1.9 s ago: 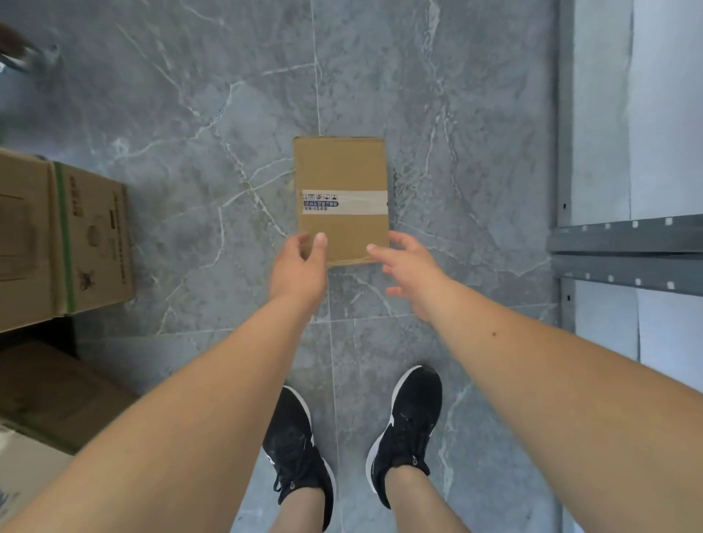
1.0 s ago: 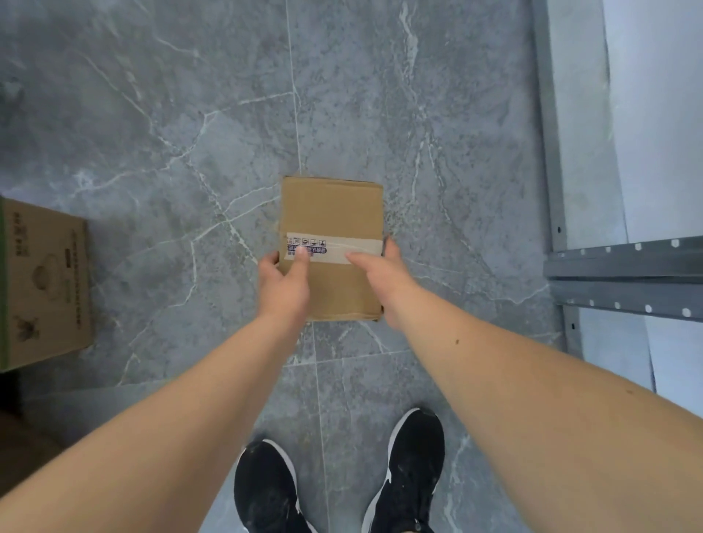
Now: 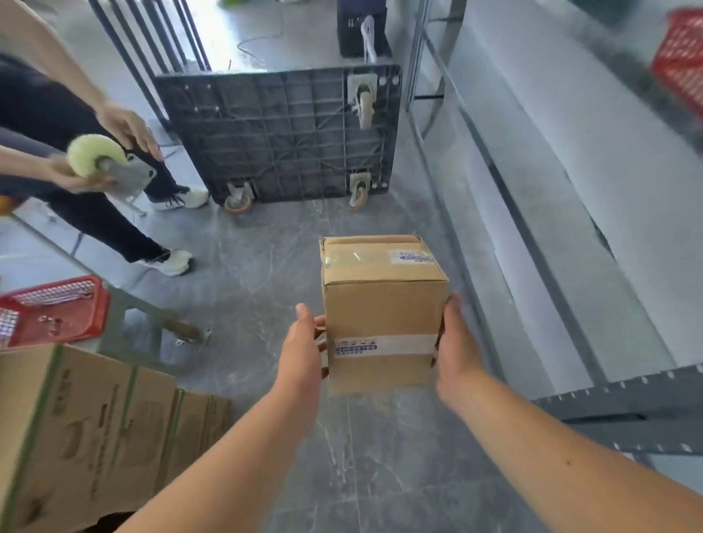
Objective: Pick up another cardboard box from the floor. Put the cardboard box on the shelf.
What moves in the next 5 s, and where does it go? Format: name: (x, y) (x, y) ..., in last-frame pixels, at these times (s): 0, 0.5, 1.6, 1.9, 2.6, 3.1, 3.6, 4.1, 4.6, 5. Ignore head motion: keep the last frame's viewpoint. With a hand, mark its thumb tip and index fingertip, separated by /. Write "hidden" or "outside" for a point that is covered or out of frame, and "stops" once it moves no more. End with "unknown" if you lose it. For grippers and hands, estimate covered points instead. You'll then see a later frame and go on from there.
small brown cardboard box with labels: (382, 313) (426, 36) hidden hidden hidden hidden hidden hidden hidden hidden
left hand: (299, 305)/(334, 322) (219, 4)/(286, 68) unknown
right hand: (454, 293)/(413, 301) outside unknown

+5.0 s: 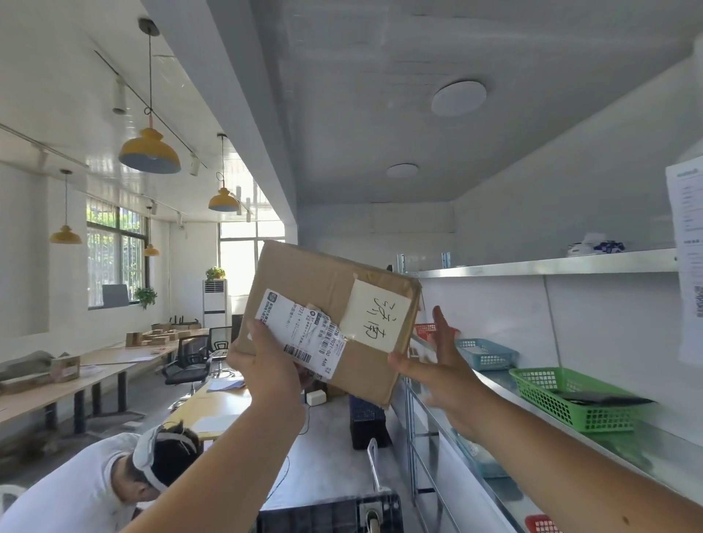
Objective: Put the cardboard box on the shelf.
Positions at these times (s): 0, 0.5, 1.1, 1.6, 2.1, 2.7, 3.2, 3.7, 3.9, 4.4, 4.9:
small brown cardboard box with labels: (328, 322) (362, 322) (376, 332) (373, 340) (352, 292) (353, 304) (354, 318) (356, 314) (365, 320) (363, 333) (361, 340)
left hand: (253, 319)/(249, 334) (278, 353)/(301, 355) (292, 315)/(304, 314) (318, 355)/(308, 321) (315, 339)/(297, 320) (304, 345)/(308, 348) (282, 307)/(313, 303) (285, 305)/(334, 311) (285, 317)/(334, 318) (289, 328)/(335, 331) (290, 331)/(333, 337)
right hand: (385, 357)/(423, 296) (402, 351)/(424, 317) (432, 341)/(429, 324) (450, 316)/(430, 321) (399, 368)/(388, 313) (384, 361)/(394, 317) (401, 363)/(390, 328) (424, 308)/(392, 321) (424, 302)/(386, 315) (426, 314)/(392, 325) (435, 325)/(399, 335)

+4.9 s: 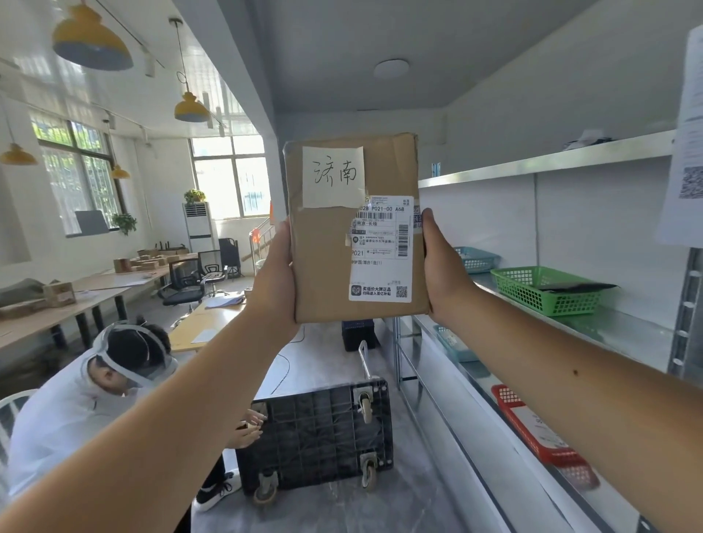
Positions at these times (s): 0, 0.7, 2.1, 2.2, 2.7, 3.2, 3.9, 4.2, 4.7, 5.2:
small brown cardboard box with labels: (355, 229) (413, 271) outside outside hidden hidden hidden hidden hidden hidden
left hand: (283, 221)/(326, 226) (344, 263)/(387, 268) outside outside unknown
right hand: (428, 212)/(392, 221) (485, 251)/(451, 268) outside unknown

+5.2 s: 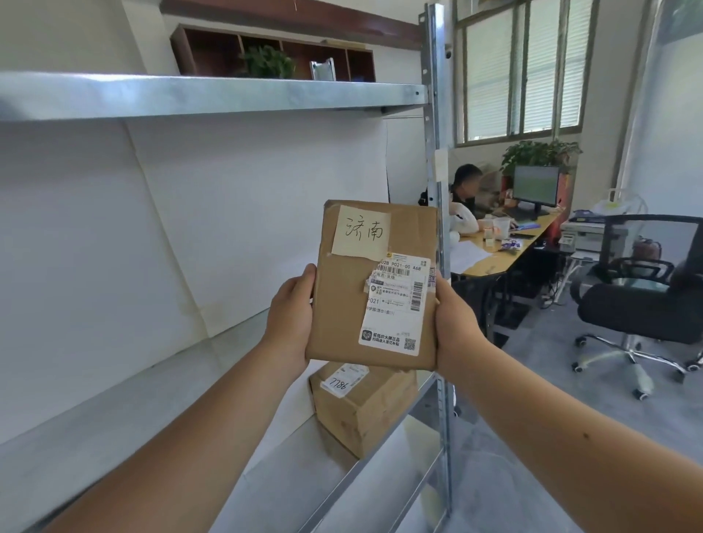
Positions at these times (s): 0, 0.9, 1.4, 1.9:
small brown cardboard box with labels: (376, 286) (361, 272) (357, 268) (333, 265)
left hand: (309, 267)/(328, 283) (326, 240)/(330, 237) (341, 235)/(334, 250) (332, 262)/(327, 245)
right hand: (428, 269)/(400, 282) (402, 264)/(394, 287) (377, 276)/(409, 265) (360, 287)/(373, 272)

